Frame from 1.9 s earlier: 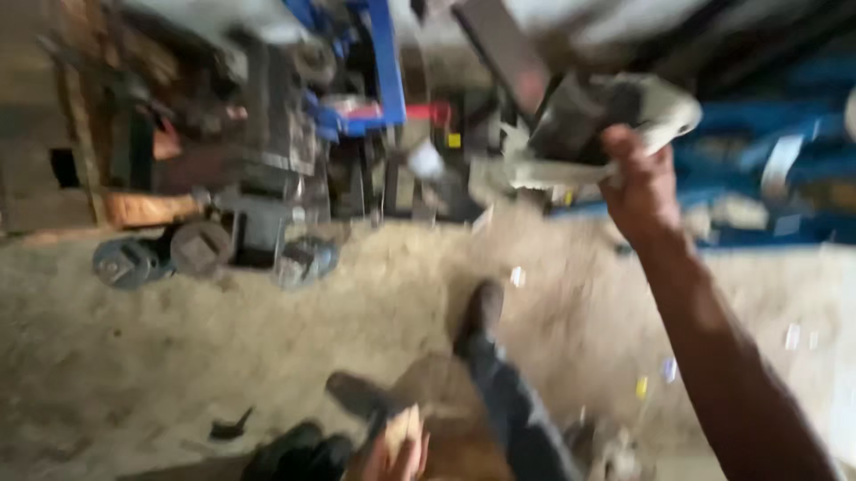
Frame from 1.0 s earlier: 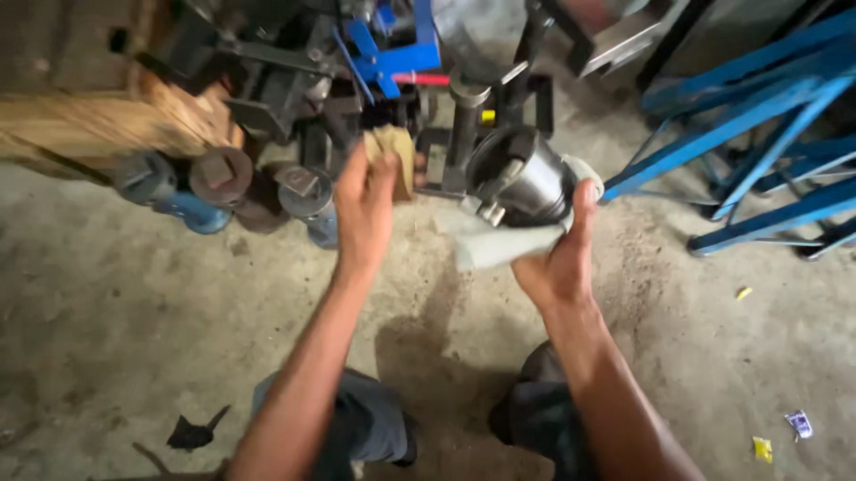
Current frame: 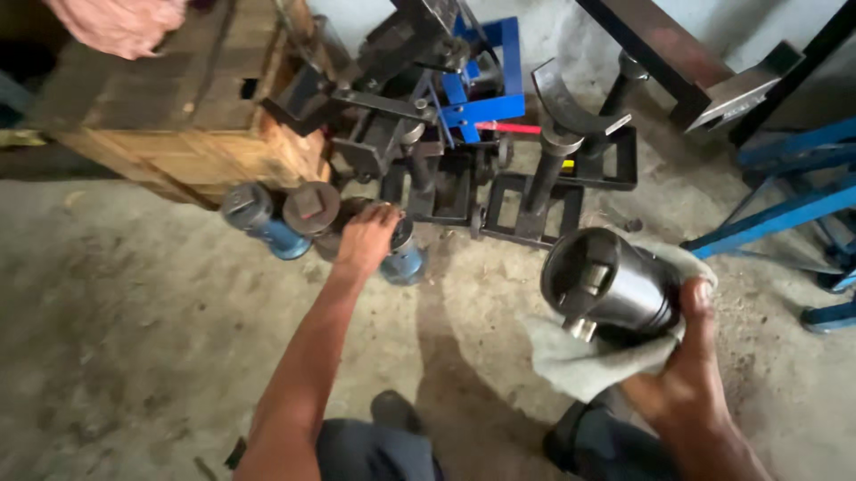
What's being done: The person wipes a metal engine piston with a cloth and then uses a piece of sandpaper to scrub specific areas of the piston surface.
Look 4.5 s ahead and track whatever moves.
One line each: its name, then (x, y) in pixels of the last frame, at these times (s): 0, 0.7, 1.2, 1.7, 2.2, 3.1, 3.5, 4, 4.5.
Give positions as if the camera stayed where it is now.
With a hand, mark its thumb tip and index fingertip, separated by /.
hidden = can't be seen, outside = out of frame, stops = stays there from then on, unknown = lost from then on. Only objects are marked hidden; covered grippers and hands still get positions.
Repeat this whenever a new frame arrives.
dark metal engine piston: (609, 285) (579, 302) (529, 280) (470, 250) (506, 270) (462, 232) (463, 227) (455, 239) (469, 254)
light grey cloth: (602, 358) (587, 363) (597, 291) (615, 269) (615, 280) (552, 289) (542, 297) (511, 309) (506, 299)
left hand: (391, 233)/(396, 209) (424, 226)/(427, 202) (477, 258)/(497, 225) (400, 233)/(449, 221) (451, 249)/(484, 240) (405, 220)/(446, 203) (409, 210)/(440, 196) (409, 221)/(437, 212) (463, 242)/(430, 215)
right hand: (710, 282)/(619, 266) (652, 311)/(600, 279) (650, 251)/(625, 245) (650, 254)/(637, 253) (628, 254)/(635, 232) (584, 253)/(582, 258) (579, 236)/(567, 235) (505, 281)/(503, 264) (504, 284)/(515, 254)

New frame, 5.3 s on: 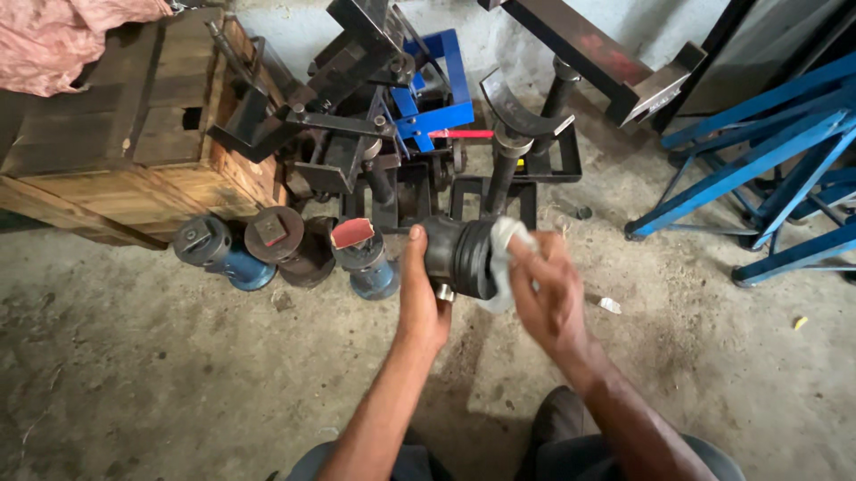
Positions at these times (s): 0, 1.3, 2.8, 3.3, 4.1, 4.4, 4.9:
dark metal engine piston: (457, 257) (405, 239) (438, 246) (448, 249) (459, 262) stops
light grey cloth: (504, 262) (535, 258) (498, 285) (515, 269) (500, 267) (488, 258) (480, 272)
left hand: (412, 233)/(436, 227) (356, 230)/(404, 212) (387, 232)/(431, 222) (393, 229)/(434, 222) (446, 235)/(430, 221) (448, 230)/(427, 220) (454, 233)/(429, 216)
right hand: (515, 253)/(507, 237) (571, 237)/(553, 211) (510, 251)/(497, 233) (536, 248)/(516, 227) (509, 261)/(496, 245) (492, 270)/(485, 258) (491, 260)/(481, 248)

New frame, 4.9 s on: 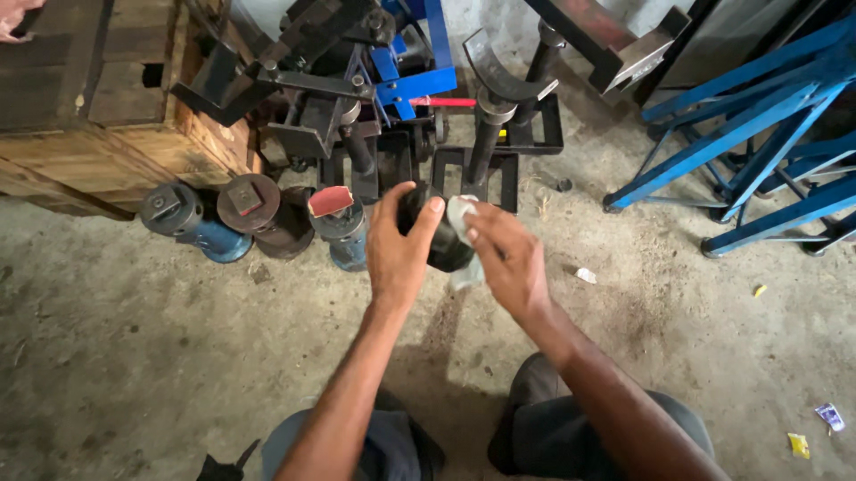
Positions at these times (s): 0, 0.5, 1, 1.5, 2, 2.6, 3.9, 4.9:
dark metal engine piston: (441, 230) (474, 247) (448, 222) (456, 234) (470, 243) (467, 260) (464, 236) (507, 187)
light grey cloth: (464, 240) (506, 294) (522, 199) (484, 260) (515, 232) (488, 274) (524, 231) (505, 262)
left hand: (437, 201)/(411, 184) (457, 225)/(453, 186) (429, 202)/(410, 174) (479, 222)/(432, 185) (464, 213)/(446, 188) (445, 208)/(441, 202) (412, 189)/(433, 175) outside
right hand: (475, 228)/(466, 216) (498, 220)/(475, 209) (563, 198)/(538, 169) (484, 228)/(482, 203) (546, 190)/(513, 192) (466, 220)/(470, 207) (552, 176)/(505, 183) (557, 167)/(518, 155)

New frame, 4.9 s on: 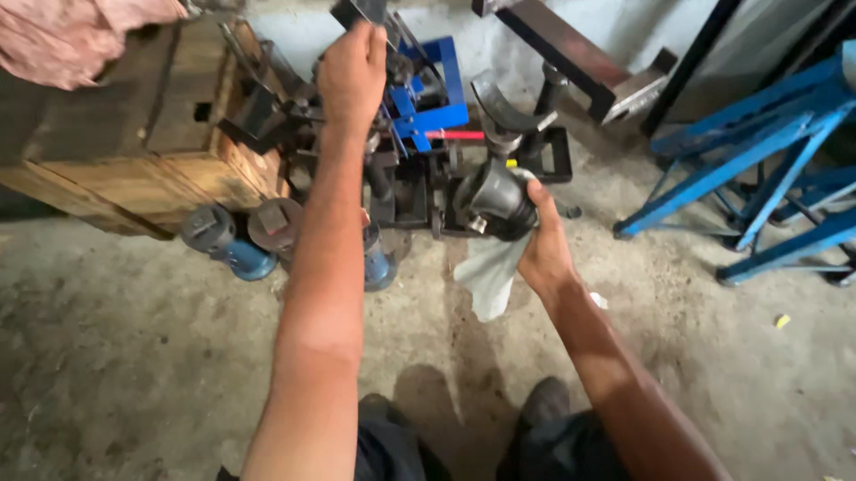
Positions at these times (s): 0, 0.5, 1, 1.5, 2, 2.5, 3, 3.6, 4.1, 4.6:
dark metal engine piston: (495, 200) (487, 221) (446, 230) (442, 236) (408, 216) (435, 225) (445, 226) (455, 232) (452, 235) (434, 219)
light grey cloth: (494, 267) (493, 286) (480, 208) (461, 207) (501, 234) (505, 228) (489, 214) (487, 250) (507, 277) (477, 272)
left hand: (390, 30)/(383, 37) (496, 229)/(460, 172) (422, 205)/(425, 203) (419, 207)/(426, 207) (357, 213)/(397, 195) (380, 209)/(427, 197) (399, 209)/(440, 201) (437, 205)/(439, 206) (408, 205)/(440, 201) (386, 202)/(410, 194)
right hand: (537, 183)/(506, 173) (511, 194)/(481, 197) (507, 209)/(485, 185) (455, 241)/(456, 216) (520, 208)/(522, 189) (540, 203)/(525, 186) (502, 216)/(507, 198) (476, 218)/(482, 209) (505, 212)/(501, 208) (469, 229)/(467, 219)

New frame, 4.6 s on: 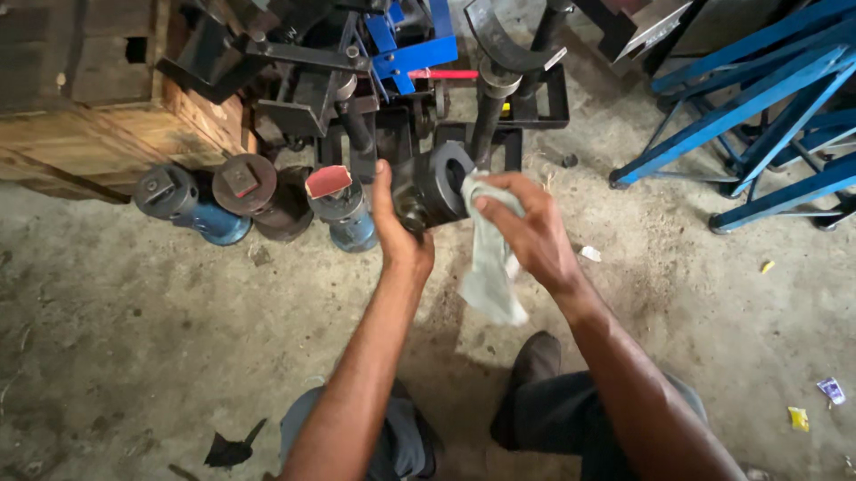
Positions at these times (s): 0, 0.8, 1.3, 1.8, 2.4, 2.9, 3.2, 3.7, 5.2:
dark metal engine piston: (435, 187) (436, 186) (434, 187) (437, 173) (435, 176) (430, 177) (423, 180) (439, 182) (456, 192)
light grey cloth: (491, 251) (527, 239) (479, 233) (472, 218) (472, 216) (466, 212) (519, 195) (467, 242) (498, 220)
left hand: (378, 168)/(405, 157) (380, 167)/(414, 161) (377, 172)/(423, 161) (383, 177)/(414, 155) (392, 172)/(427, 159) (391, 174)/(426, 165) (379, 177)/(417, 166) (398, 180)/(433, 179) (412, 186)/(468, 184)
right hand: (482, 202)/(477, 189) (500, 198)/(502, 184) (491, 209)/(487, 185) (472, 207)/(483, 181) (477, 210)/(469, 186) (480, 219)/(461, 199) (540, 162)/(520, 160) (466, 210)/(462, 198) (510, 175)/(510, 164)

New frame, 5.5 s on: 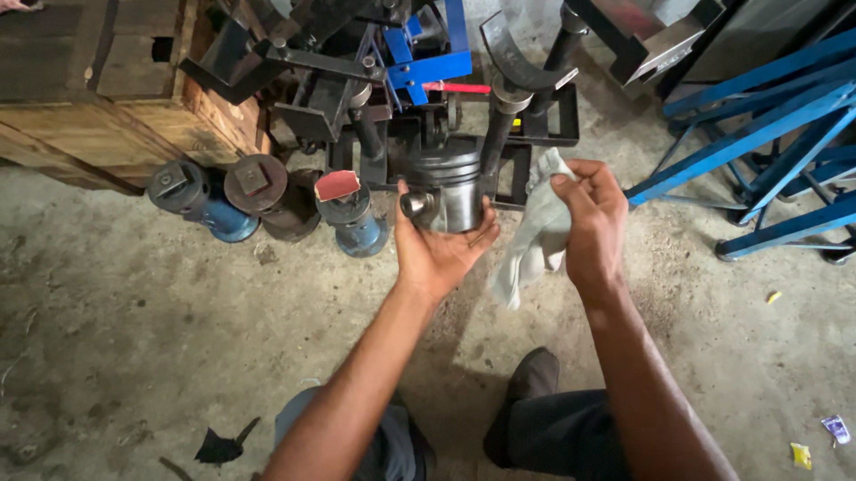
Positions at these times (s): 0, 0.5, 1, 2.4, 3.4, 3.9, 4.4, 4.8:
dark metal engine piston: (443, 190) (438, 183) (457, 183) (466, 196) (457, 201) (476, 203) (486, 202) (512, 222)
light grey cloth: (538, 227) (484, 280) (484, 267) (528, 250) (506, 220) (517, 233) (529, 218) (512, 277)
left hand: (396, 185)/(469, 185) (390, 186)/(460, 179) (404, 186)/(457, 174) (414, 180)/(494, 186) (412, 192)/(457, 187) (434, 190)/(479, 187) (441, 188)/(493, 191) (467, 196)/(508, 198)
right hand: (559, 177)/(558, 169) (479, 220)/(490, 230) (477, 216)/(482, 236) (567, 166)/(555, 174) (503, 206)/(505, 199) (517, 202)/(529, 194) (548, 192)/(522, 184) (546, 201)/(534, 199)

